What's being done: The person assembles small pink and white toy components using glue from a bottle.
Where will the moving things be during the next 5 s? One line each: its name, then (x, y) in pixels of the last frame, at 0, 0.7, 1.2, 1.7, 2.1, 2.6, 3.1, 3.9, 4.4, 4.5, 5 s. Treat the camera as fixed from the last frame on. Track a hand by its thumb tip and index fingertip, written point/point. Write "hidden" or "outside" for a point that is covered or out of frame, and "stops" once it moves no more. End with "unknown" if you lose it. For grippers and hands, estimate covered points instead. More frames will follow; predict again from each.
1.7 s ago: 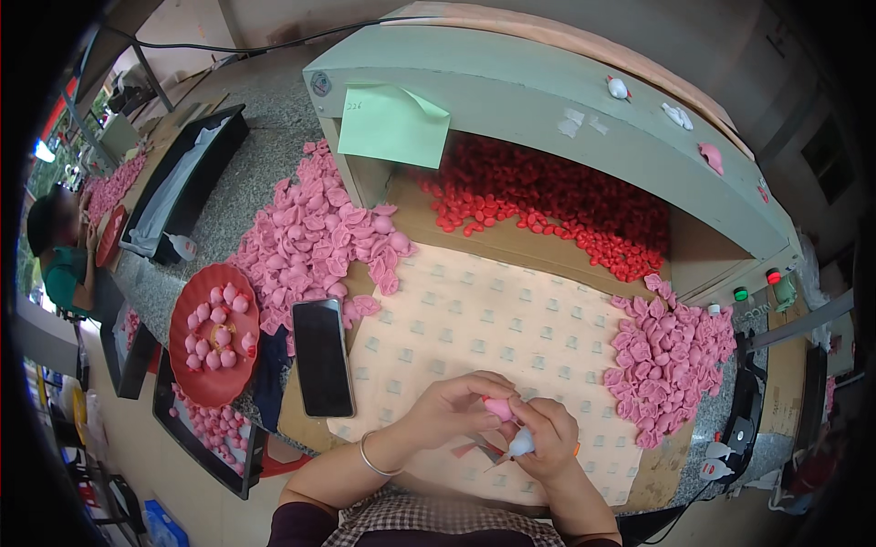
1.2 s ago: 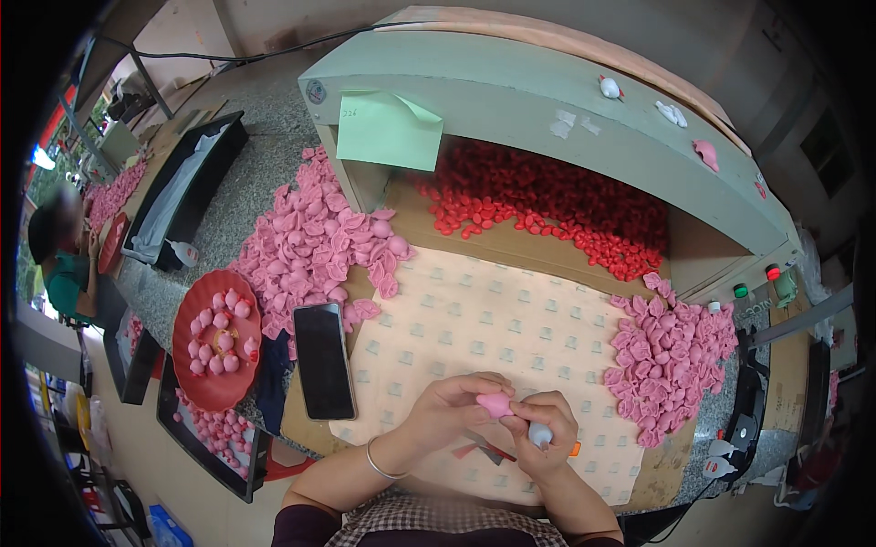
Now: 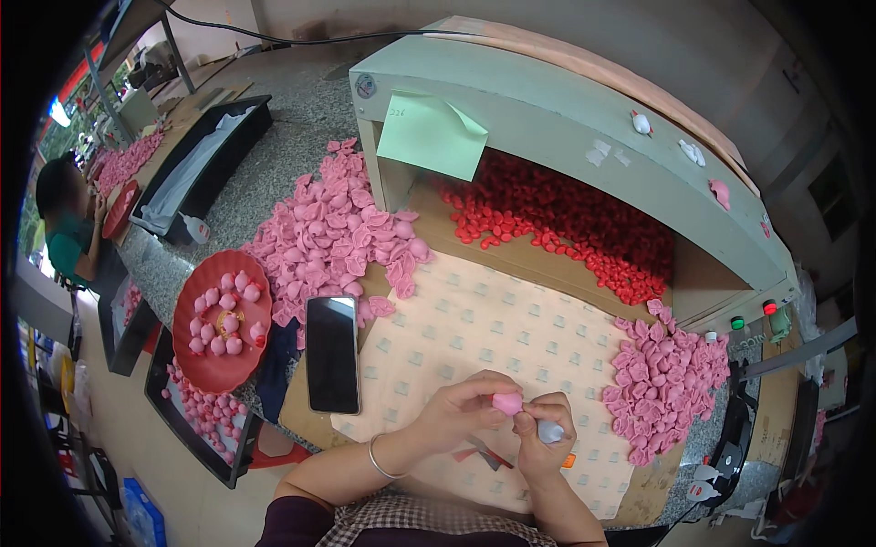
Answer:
small glue bottle: (550, 432) (547, 423) (548, 419) (547, 420) (548, 420) (539, 421) (538, 422) (551, 410) (546, 405) (547, 406) (552, 419)
right hand: (518, 415)/(527, 413) (515, 408)/(521, 396) (519, 404)/(521, 399) (517, 404)/(518, 402) (521, 404)/(523, 402) (496, 423)/(514, 385) (498, 425)/(514, 383) (527, 407)/(526, 399) stops

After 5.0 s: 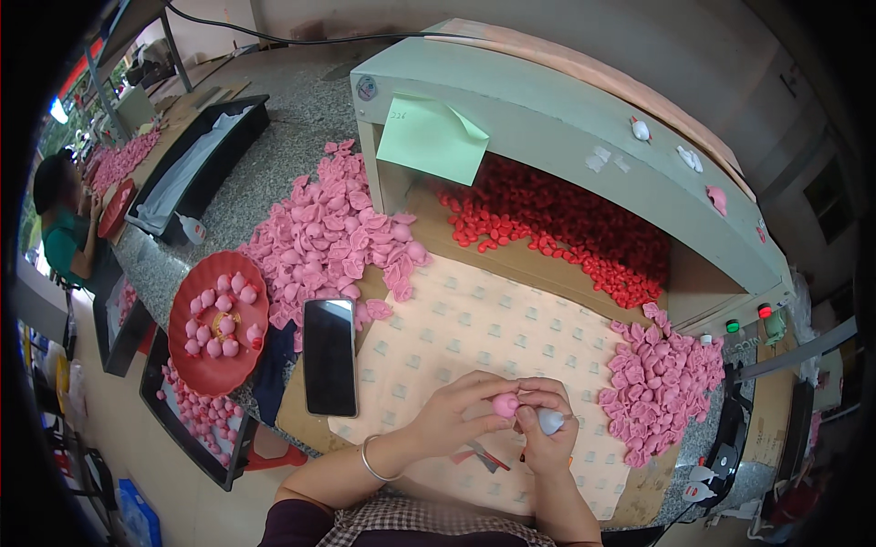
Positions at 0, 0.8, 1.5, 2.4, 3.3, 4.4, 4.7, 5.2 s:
small glue bottle: (550, 421) (545, 414) (543, 405) (534, 425) (538, 418) (598, 326) (562, 258) (542, 402)
assembled pink toy with red feet: (505, 405) (504, 404) (500, 402) (495, 391) hidden (203, 288) stops
left hand: (505, 424)/(514, 393) (498, 422)/(511, 392) (497, 418)/(509, 389) (496, 408)/(501, 382) (279, 296)/(299, 283) (497, 393)/(508, 375) (496, 398)/(505, 377) (502, 408)/(505, 389)
right hand: (520, 410)/(520, 404) (514, 408)/(528, 393) (516, 408)/(522, 392) (515, 407)/(522, 401) (515, 407)/(519, 402) (584, 320)/(588, 310) (568, 262)/(567, 247) (526, 392)/(522, 381)

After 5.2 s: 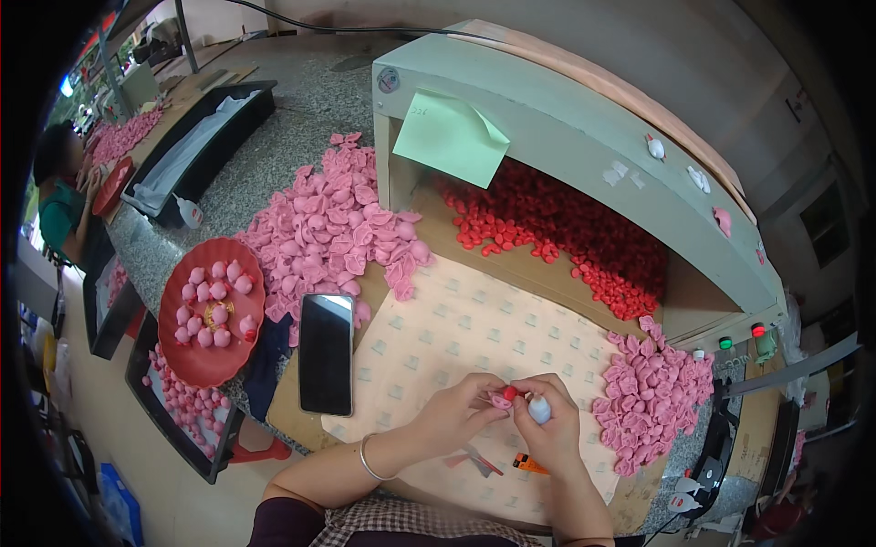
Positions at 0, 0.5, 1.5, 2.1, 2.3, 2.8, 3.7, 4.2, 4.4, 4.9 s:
small glue bottle: (539, 409) (543, 419) (540, 414) (577, 422) (574, 418) (564, 428) stops
red toy feet piece: (511, 392) (509, 404) (503, 395) (496, 399) stops
left hand: (499, 413)/(502, 394) (500, 415)/(509, 388) (494, 403)/(501, 378) (480, 386)/(507, 368) (478, 384)/(507, 371) (483, 386)/(511, 375) stops
right hand: (524, 398)/(521, 388) (517, 410)/(516, 402) (510, 400)/(514, 391) (571, 431)/(588, 412) (564, 423)/(580, 405) (556, 433)/(573, 415) (549, 432)/(567, 417) unknown

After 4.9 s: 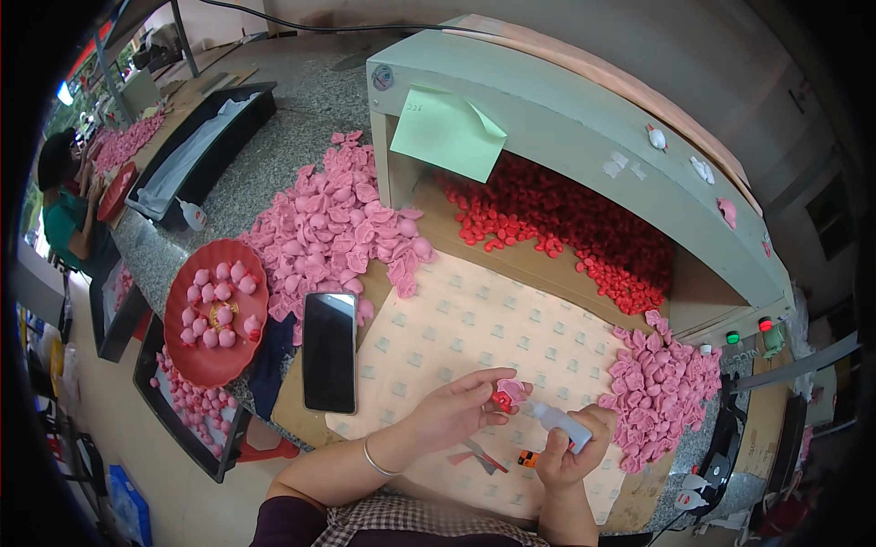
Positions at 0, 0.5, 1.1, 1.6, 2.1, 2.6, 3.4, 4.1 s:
pink toy body half: (512, 390) (511, 389) (509, 386) (506, 382) (504, 381) (502, 377) (502, 373) hidden
left hand: (486, 387)/(513, 371) (485, 386)/(511, 371) (483, 386)/(508, 369) (480, 385)/(505, 365) (479, 386)/(502, 364) (477, 382)/(499, 360) (473, 376)/(498, 355) unknown

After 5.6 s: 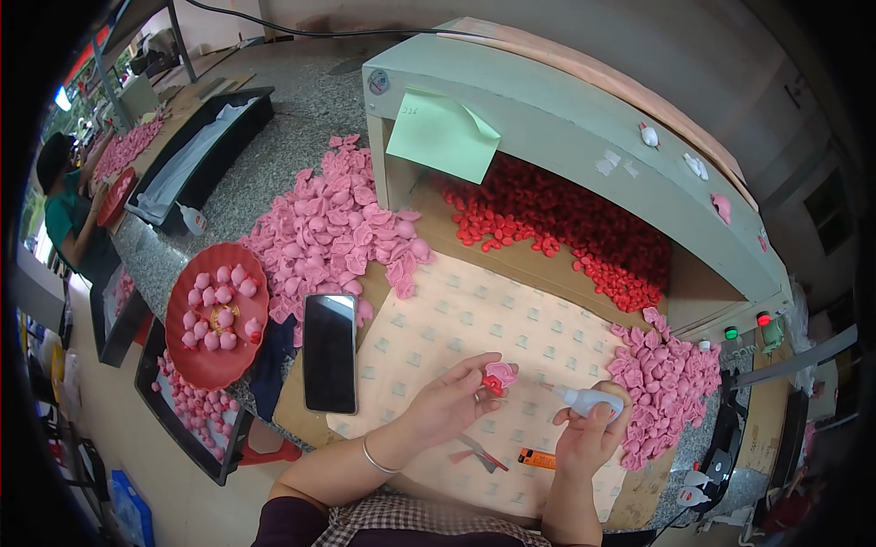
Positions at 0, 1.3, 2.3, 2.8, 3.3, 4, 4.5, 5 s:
small glue bottle: (591, 403) (560, 422) (544, 435) (535, 439) (526, 446) stops
pink toy body half: (501, 372) (497, 376) (513, 407) (508, 414) (505, 416) (504, 413) (502, 420) (495, 408)
red toy feet piece: (493, 384) (488, 389) (504, 416) (494, 403) (494, 402) (495, 401) hidden hidden
pink toy body half: hidden (556, 406) (516, 403) (511, 412) (507, 415) (506, 412) (505, 420) (498, 408)
left hand: (475, 377)/(498, 357) (471, 381)/(492, 360) (498, 413)/(517, 391) (496, 420)/(512, 399) (494, 424)/(512, 400) (498, 423)/(511, 399) (493, 423)/(502, 413) (481, 408)/(492, 396)
right hand: (599, 409)/(601, 392) (558, 420)/(566, 407) (513, 421)/(527, 403) (500, 431)/(522, 403) (499, 429)/(520, 405) (492, 429)/(515, 406) (491, 428)/(518, 411) (494, 420)/(514, 404)

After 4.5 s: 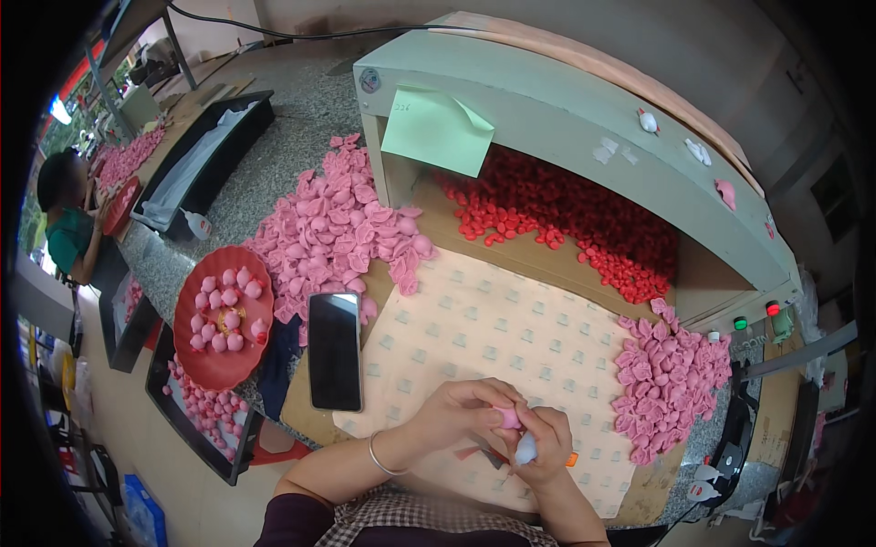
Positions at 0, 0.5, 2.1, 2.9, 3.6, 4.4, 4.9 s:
small glue bottle: (527, 447) (529, 441) (547, 419) (549, 415) (549, 401) (536, 422) (524, 427)
pink toy body half: (506, 417) (500, 404) (509, 402) (502, 393) (498, 398) (512, 396) (510, 398)
pink toy body half: (509, 417) (502, 404) (512, 402) (504, 389) (499, 395) (516, 396) (513, 398)
left hand: (497, 420)/(507, 410) (485, 405)/(496, 392) (507, 420)/(515, 379) (506, 413)/(506, 377) (509, 415)/(507, 386) (495, 394)/(509, 378) (495, 387)/(510, 369)
right hand: (496, 425)/(522, 408) (498, 416)/(518, 401) (516, 411)/(519, 396) (517, 407)/(519, 398) (520, 399)/(523, 392) (506, 407)/(525, 384) (499, 417)/(519, 386)

